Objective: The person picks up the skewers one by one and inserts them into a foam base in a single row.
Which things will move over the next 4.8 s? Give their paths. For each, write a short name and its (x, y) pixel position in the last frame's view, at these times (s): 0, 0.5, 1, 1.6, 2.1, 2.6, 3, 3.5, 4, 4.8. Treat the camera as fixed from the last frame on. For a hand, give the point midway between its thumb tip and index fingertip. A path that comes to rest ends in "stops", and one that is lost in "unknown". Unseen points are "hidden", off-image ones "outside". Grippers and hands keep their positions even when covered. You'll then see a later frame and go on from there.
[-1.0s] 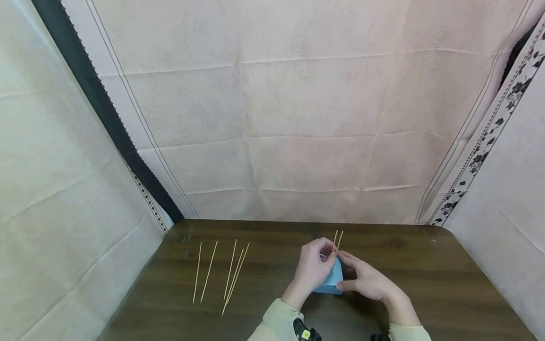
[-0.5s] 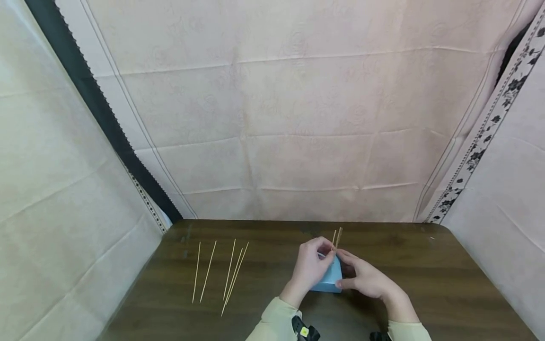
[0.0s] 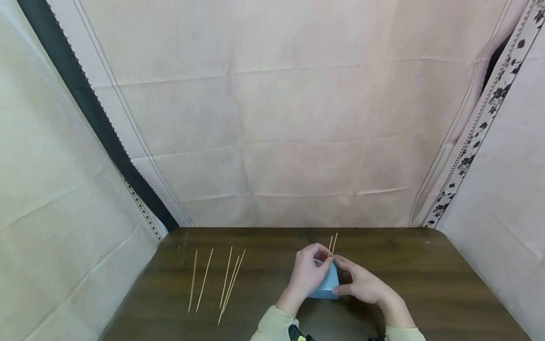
left hand: (331, 256) (330, 254) (302, 253) (234, 263) (200, 266) (190, 269) (192, 272) (192, 273) (190, 275) (189, 268)

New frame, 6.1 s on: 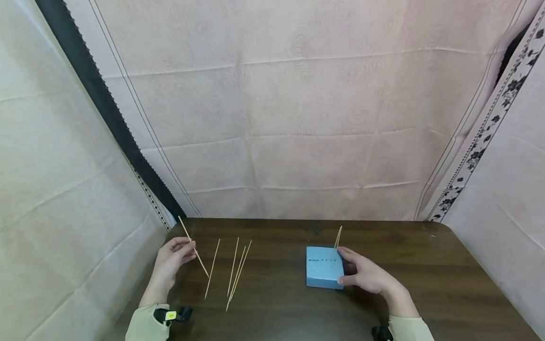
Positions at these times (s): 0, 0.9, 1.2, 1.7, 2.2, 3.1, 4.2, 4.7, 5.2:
thin bamboo skewer: (194, 247) (203, 243) (208, 241) (221, 240) (239, 238) (283, 241) (316, 231) (320, 233) (321, 233)
left hand: (191, 242) (201, 238) (207, 238) (220, 239) (237, 238) (281, 238) (317, 230) (320, 230) (323, 231)

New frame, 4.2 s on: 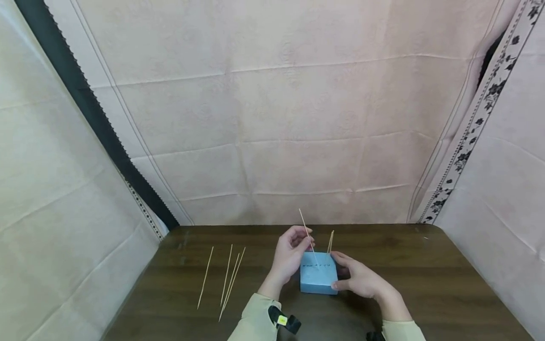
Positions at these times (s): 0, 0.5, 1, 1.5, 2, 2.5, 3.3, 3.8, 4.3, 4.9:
thin bamboo skewer: (308, 236) (313, 238) (314, 239) (314, 239) (317, 242) (320, 244) (323, 246) stops
left hand: (310, 235) (313, 235) (315, 236) (316, 237) (318, 240) (321, 243) (323, 247) stops

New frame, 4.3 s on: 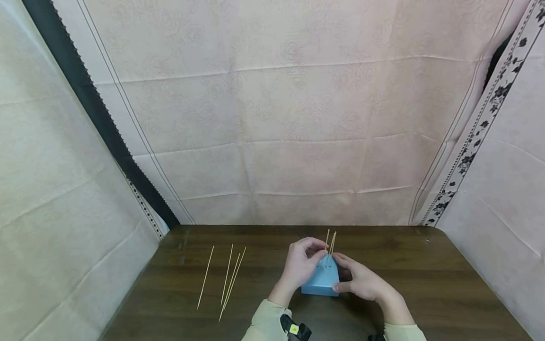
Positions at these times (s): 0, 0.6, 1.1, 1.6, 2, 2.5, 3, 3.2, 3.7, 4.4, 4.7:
left hand: (326, 249) (326, 249) (325, 250) (325, 251) (325, 252) (325, 252) (324, 252) (325, 252) (325, 251) (321, 245) (311, 248)

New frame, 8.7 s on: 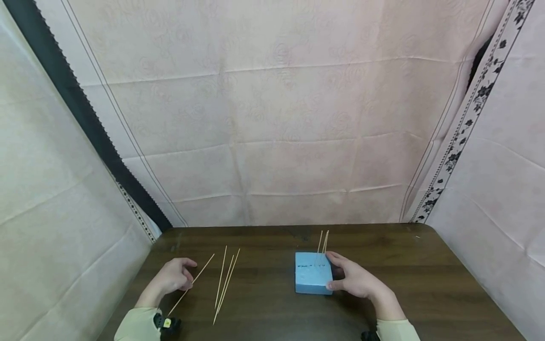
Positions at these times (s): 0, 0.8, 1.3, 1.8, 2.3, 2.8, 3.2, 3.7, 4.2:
thin bamboo skewer: (191, 285) (192, 282) (192, 277) (194, 268) (197, 260) (202, 253) (216, 243) (243, 234) (274, 234)
left hand: (190, 276) (189, 278) (191, 276) (193, 268) (195, 260) (200, 252) (214, 244) (241, 237) (275, 237)

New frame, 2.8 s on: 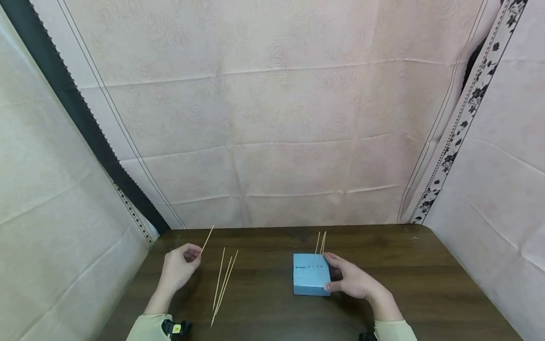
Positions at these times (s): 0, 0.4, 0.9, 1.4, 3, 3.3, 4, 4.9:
thin bamboo skewer: (200, 255) (214, 245) (240, 235) (272, 235) (299, 239) (299, 239) (301, 240) (304, 243)
left hand: (198, 254) (212, 246) (239, 239) (273, 238) (300, 241) unknown

